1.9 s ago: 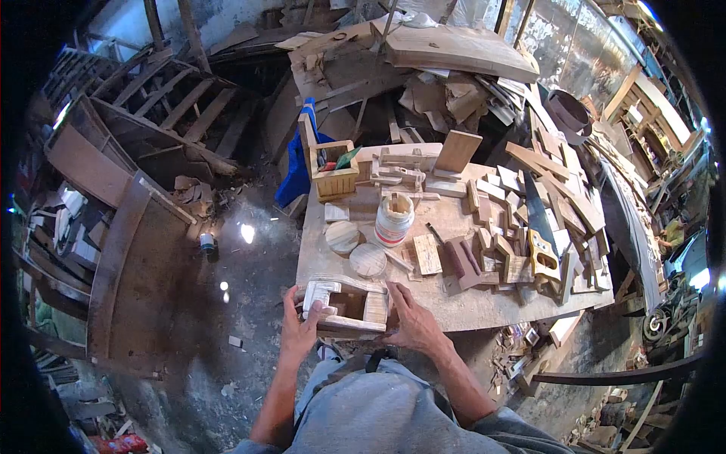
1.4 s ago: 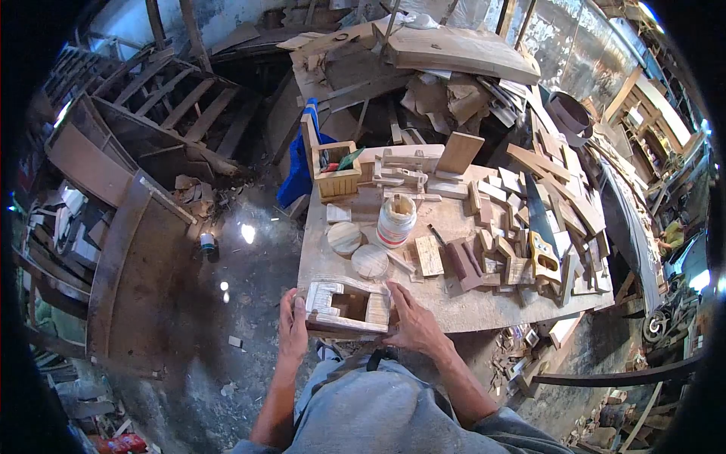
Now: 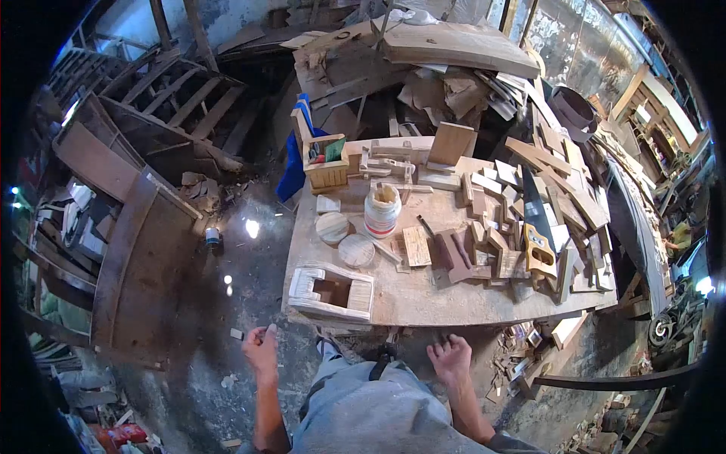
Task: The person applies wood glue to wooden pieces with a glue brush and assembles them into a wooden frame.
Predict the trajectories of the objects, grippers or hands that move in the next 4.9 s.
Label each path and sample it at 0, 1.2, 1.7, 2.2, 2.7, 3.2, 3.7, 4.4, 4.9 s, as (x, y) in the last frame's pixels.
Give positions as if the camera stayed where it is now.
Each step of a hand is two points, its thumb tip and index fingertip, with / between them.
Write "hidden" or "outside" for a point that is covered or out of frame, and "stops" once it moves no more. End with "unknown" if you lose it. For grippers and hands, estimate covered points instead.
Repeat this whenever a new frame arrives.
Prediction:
left hand: (273, 328)/(268, 330) (322, 358)/(315, 347) (322, 363)/(318, 348) (314, 343)/(311, 345) (301, 319)/(270, 295) (287, 325)/(269, 301) (269, 320)/(266, 311) (399, 393)/(426, 377) (443, 330)/(460, 332)
right hand: (453, 338)/(449, 337) (454, 344)/(444, 334) (451, 342)/(442, 331) (444, 318)/(457, 317) (461, 333)/(450, 323) (455, 343)/(451, 334) (401, 334)/(403, 338) (467, 347)/(489, 323) (482, 280)/(509, 255)

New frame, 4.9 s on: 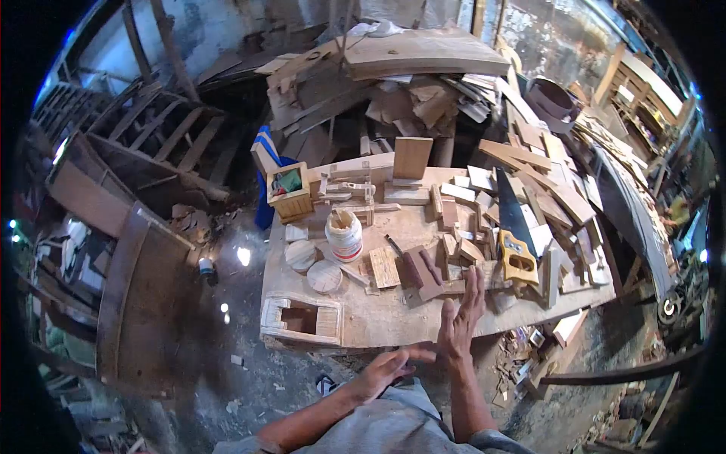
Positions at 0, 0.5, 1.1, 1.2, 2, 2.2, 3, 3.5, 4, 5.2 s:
pale wooden box frame with rectangular opening: (302, 320) (312, 322) (317, 320) (317, 320) (307, 320) stops
left hand: (401, 355)/(426, 354) (312, 348)/(299, 306) (308, 347)/(316, 291) (309, 347)/(316, 291) (272, 346)/(265, 282) (275, 346)/(264, 283) (255, 360)/(248, 350) (340, 373)/(341, 382) (336, 369)/(333, 374) (312, 372)/(307, 362)
right hand: (443, 300)/(473, 270) (349, 350)/(352, 297) (348, 351)/(348, 298) (349, 351)/(349, 298) (350, 351)/(350, 298) (349, 351)/(349, 298) (418, 301)/(422, 305) (397, 329)/(396, 327) (355, 345)/(357, 298) (344, 353)/(345, 293)

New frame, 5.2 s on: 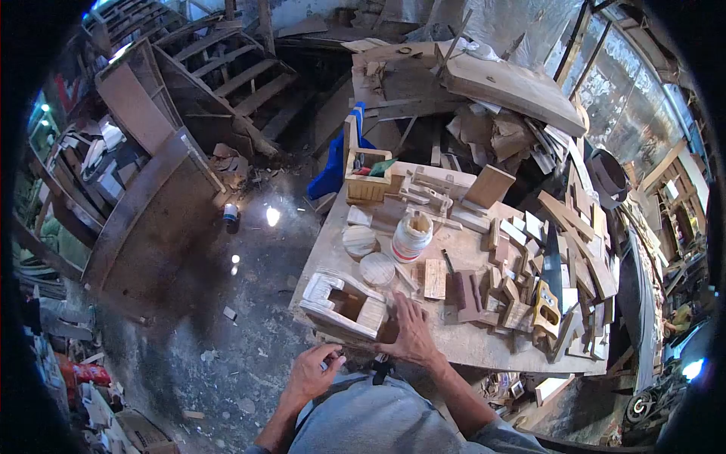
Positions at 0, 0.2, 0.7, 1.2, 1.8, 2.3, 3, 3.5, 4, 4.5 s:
long narrow wooden stick: hidden hidden hidden hidden hidden (586, 295) (628, 245) (402, 296) (364, 348) (288, 285)
left hand: (341, 360)/(338, 348) (308, 347)/(307, 339) (268, 294)/(272, 285) (276, 279)/(276, 270) (345, 211)/(342, 217) (430, 273)/(417, 288) (456, 285)/(449, 280) (412, 238)/(407, 250) (418, 272)/(402, 288) (340, 254)/(353, 255)
right hand: (376, 349)/(398, 292) (378, 345)/(404, 291) (422, 309)/(426, 310) (413, 294)/(420, 284) (483, 354)/(478, 361) (587, 276)/(589, 274) (623, 253)/(628, 238) (400, 300)/(437, 269) (313, 369)/(348, 358) (283, 276)/(309, 282)

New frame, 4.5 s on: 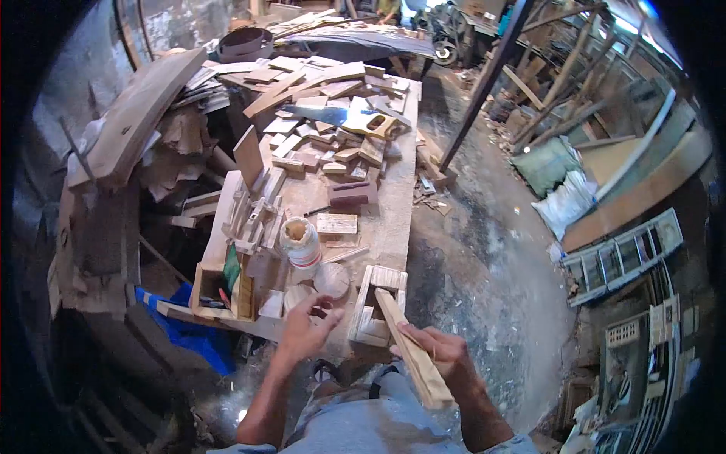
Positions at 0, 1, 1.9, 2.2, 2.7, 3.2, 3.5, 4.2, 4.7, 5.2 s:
long narrow wooden stick: (410, 346) (380, 352) (381, 350) (380, 348) (381, 350) (384, 352) (385, 354) (397, 358) (492, 272) (418, 222)
left hand: (339, 313)/(331, 303) (362, 341)/(355, 310) (365, 339)/(356, 313) (365, 340)/(355, 312) (363, 340)/(355, 312) (377, 291)/(376, 269) (372, 291)/(369, 266) (367, 289)/(362, 273) (371, 334)/(328, 297) (395, 340)/(339, 334)
right hand: (399, 356)/(402, 326) (376, 362)/(376, 335) (377, 361)/(377, 333) (376, 358)/(377, 331) (376, 361)/(378, 331) (375, 360)/(384, 335) (366, 366)/(386, 339) (386, 366)/(398, 344) (498, 289)/(495, 264) (423, 240)/(418, 216)

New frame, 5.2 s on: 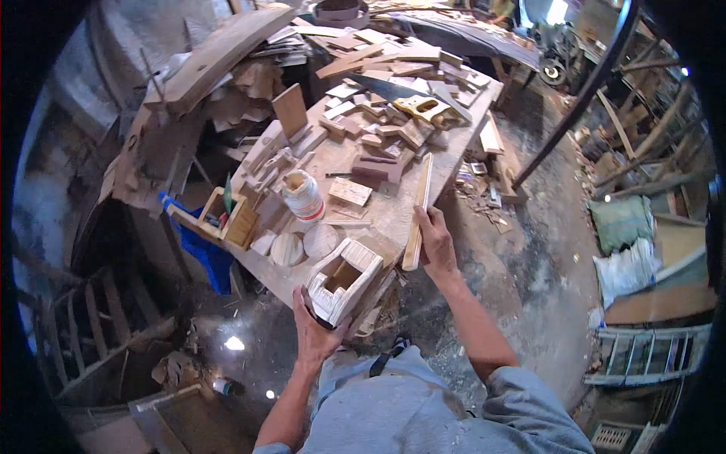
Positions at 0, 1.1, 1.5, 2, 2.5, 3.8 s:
pale wooden box frame with rectangular opening: (344, 279) (318, 292) (326, 291) (316, 295) (300, 313) (310, 288)
long narrow wooden stick: (419, 212) (389, 201) stops
left hand: (349, 322)/(297, 288) (306, 330)/(282, 277) (286, 309)/(285, 301) (274, 303)/(288, 302) (262, 342)/(283, 314) (273, 316)/(289, 299)
right hand: (421, 235)/(419, 205) (342, 314)/(312, 250) (371, 275)/(376, 262) (348, 295)/(354, 274) (322, 304)/(325, 271) (395, 248)/(387, 221)

